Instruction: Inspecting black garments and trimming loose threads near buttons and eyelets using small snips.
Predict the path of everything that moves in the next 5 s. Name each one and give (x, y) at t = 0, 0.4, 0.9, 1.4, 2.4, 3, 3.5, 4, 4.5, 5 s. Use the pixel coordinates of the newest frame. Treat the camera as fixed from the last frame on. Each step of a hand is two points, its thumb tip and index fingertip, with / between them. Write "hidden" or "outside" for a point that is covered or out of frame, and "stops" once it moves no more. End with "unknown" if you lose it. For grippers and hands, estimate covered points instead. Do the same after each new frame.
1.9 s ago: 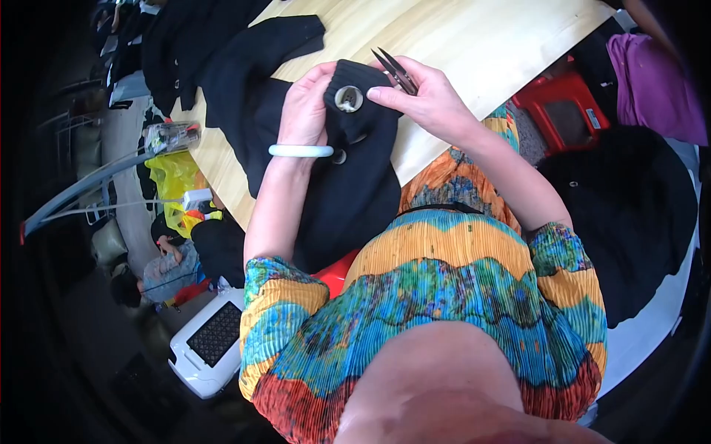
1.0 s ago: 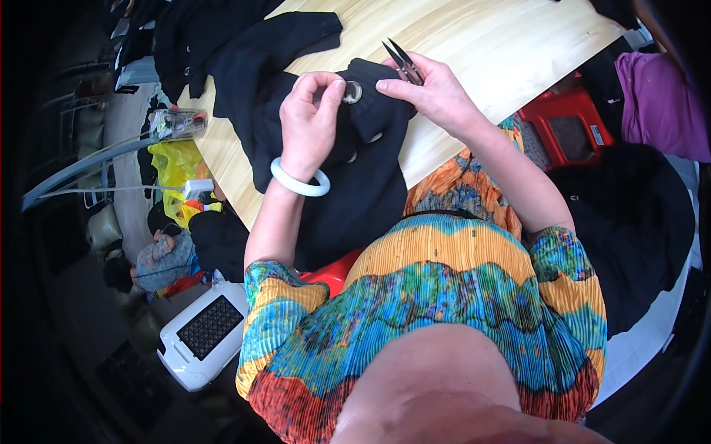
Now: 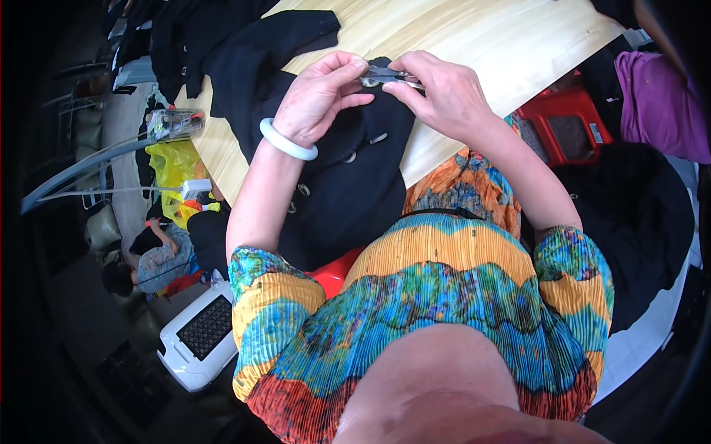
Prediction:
small black thread snips: (389, 75) (424, 54) (473, 132) (453, 115) (399, 66) (438, 44) (459, 19) (436, 29) (383, 91) (402, 90)
black buttoned cardigan: (328, 142) (329, 135) (342, 138) (350, 137) (344, 135) (346, 131) (347, 140) (343, 140) (351, 141) (349, 140)
left hand: (358, 58)/(364, 64) (308, 30)/(312, 29) (382, 174)/(373, 178) (365, 139)/(374, 122) (328, 117)/(340, 86) (350, 118)/(343, 81) (314, 119)/(341, 113) (334, 115)/(333, 75) (357, 108)/(345, 74) (342, 106)/(343, 76)
right hand: (394, 86)/(403, 70) (419, 63)/(424, 54) (449, 140)/(450, 118) (441, 122)/(446, 112) (370, 101)/(364, 67) (393, 75)/(387, 49) (404, 42)/(405, 23) (401, 43)/(397, 21) (371, 107)/(375, 80) (368, 105)/(376, 75)

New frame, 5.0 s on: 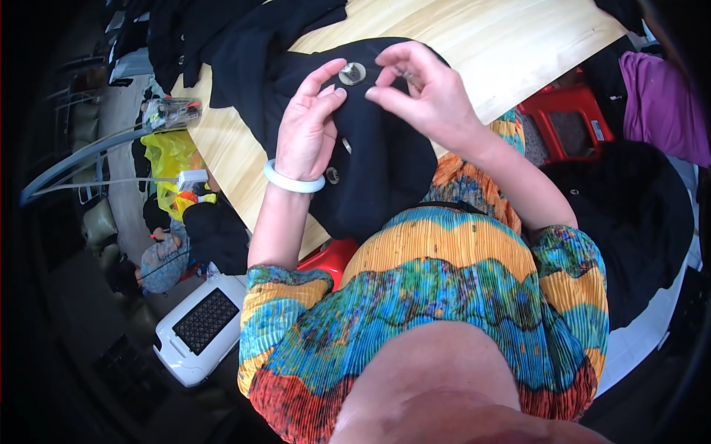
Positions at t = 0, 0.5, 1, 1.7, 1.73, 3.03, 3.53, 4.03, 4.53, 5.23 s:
small black thread snips: (409, 75) (404, 53) (410, 64) (415, 75) (415, 79) (416, 106) (428, 97) (406, 83) (399, 88) (407, 93)
black buttoned cardigan: (351, 128) (355, 129) (357, 129) (360, 129) (360, 129) (370, 125) (365, 126) stops
left hand: (345, 91)/(347, 61) (357, 97)/(357, 64) (362, 97)/(366, 71) (364, 90)/(376, 84) (366, 93)/(379, 90) (371, 103)/(384, 93) (355, 94)/(373, 88) (360, 95)/(370, 88) (378, 109)/(358, 92) (361, 100)/(361, 98)
right hand: (373, 90)/(382, 60) (379, 83)/(382, 62) (390, 91)/(389, 68) (396, 99)/(396, 78) (396, 104)/(395, 83) (417, 116)/(419, 98) (416, 113)/(424, 86) (396, 100)/(388, 70) (388, 101)/(389, 77) (394, 106)/(394, 82)

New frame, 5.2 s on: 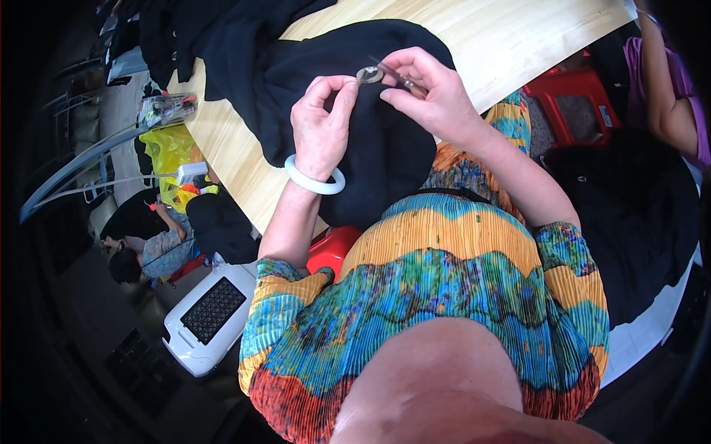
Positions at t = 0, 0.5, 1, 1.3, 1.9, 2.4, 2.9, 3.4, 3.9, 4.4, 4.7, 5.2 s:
small black thread snips: (400, 78) (400, 80) (406, 76) (406, 75) (389, 95) (389, 96) (390, 92) (413, 67) (424, 14) (400, 52) (381, 60) (378, 61)
left hand: (352, 87)/(353, 85) (360, 98)/(355, 93) (365, 102)/(359, 96) (369, 97)/(367, 95) (345, 86)/(352, 85) (365, 87)/(367, 85) (376, 93)/(374, 95) (341, 70)/(346, 74) (328, 88)/(342, 74) (336, 96)/(334, 58) (334, 83)/(329, 73) (345, 91)/(338, 83)
right hand: (387, 92)/(386, 67) (388, 96)/(386, 71) (390, 95)/(387, 68) (391, 96)/(387, 69) (403, 107)/(391, 99) (400, 99)/(388, 106) (399, 96)/(389, 101) (393, 84)/(403, 44) (393, 30)/(406, 19) (392, 67)/(371, 24) (369, 80)/(360, 41) (365, 85)/(363, 49)

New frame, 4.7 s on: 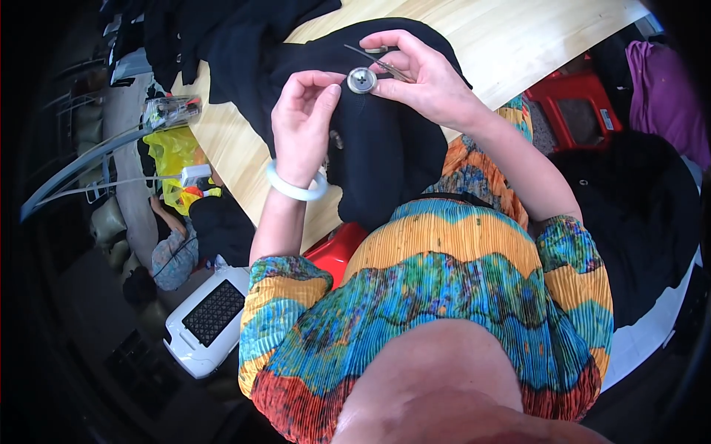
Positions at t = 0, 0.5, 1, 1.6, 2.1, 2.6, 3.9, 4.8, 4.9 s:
small black thread snips: (384, 64) (381, 65) (389, 72) (385, 112) (386, 115) (398, 97) (405, 80) outside outside
black buttoned cardigan: (350, 117) (355, 123) (347, 113) (358, 126) (356, 123) (362, 124) (358, 121) (318, 91) (313, 87)
left hand: (337, 88)/(333, 78) (349, 96)/(341, 88) (333, 89)/(342, 91) (351, 95)/(359, 98) (333, 93)/(339, 91) (349, 99)/(346, 82) (348, 96)/(349, 81) (332, 123)/(335, 100) (326, 124)/(328, 88)
right hand: (372, 85)/(363, 46) (369, 90)/(366, 54) (388, 91)/(388, 73) (394, 117)/(382, 121) (396, 125)/(389, 117) (405, 106)/(402, 87) (396, 100)/(383, 54) (365, 18)/outside outside

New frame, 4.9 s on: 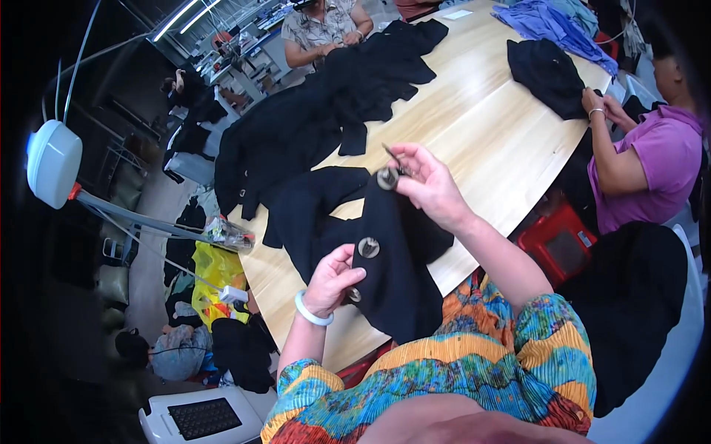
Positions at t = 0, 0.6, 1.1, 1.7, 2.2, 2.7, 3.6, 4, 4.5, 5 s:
small black thread snips: (401, 165) (415, 194) (408, 226) (411, 239) (409, 231) (428, 222) (405, 254) (401, 252) (409, 238) (416, 247)
black buttoned cardigan: (361, 244) (379, 243) (378, 253) (382, 259) (386, 258) (386, 261) (387, 253) (388, 256) stops
left hand: (365, 269)/(367, 247) (372, 245)/(372, 222) (372, 245)/(378, 230) (365, 244)/(377, 228) (381, 239)/(387, 237) (373, 252)/(384, 236) (361, 243)/(371, 231) (365, 248)/(376, 237) (379, 246)/(384, 234) (380, 242)/(384, 239)
right hand: (395, 182)/(390, 151) (408, 208)/(402, 183) (395, 241)/(396, 209) (398, 254)/(399, 213) (400, 243)/(401, 225) (408, 231)/(407, 217) (410, 262)/(407, 257) (408, 258)/(403, 256) (415, 247)/(413, 241) (418, 255)/(418, 237)

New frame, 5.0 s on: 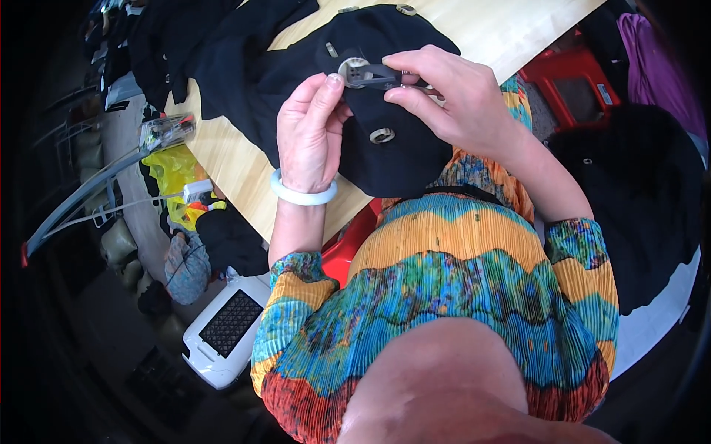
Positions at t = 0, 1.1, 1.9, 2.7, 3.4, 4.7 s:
small black thread snips: (394, 79) (400, 60) (381, 37) (411, 56) (395, 81) (399, 46)
left hand: (330, 80)/(337, 74) (328, 64)/(344, 64) (317, 52)/(352, 56) (354, 100)/(331, 56) (348, 99)/(342, 70) (344, 96)/(332, 63)
right hand: (398, 92)/(396, 62) (398, 74)/(397, 51) (375, 58)/(379, 36) (385, 73)/(387, 34) (392, 94)/(394, 69) (381, 54)/(379, 43)

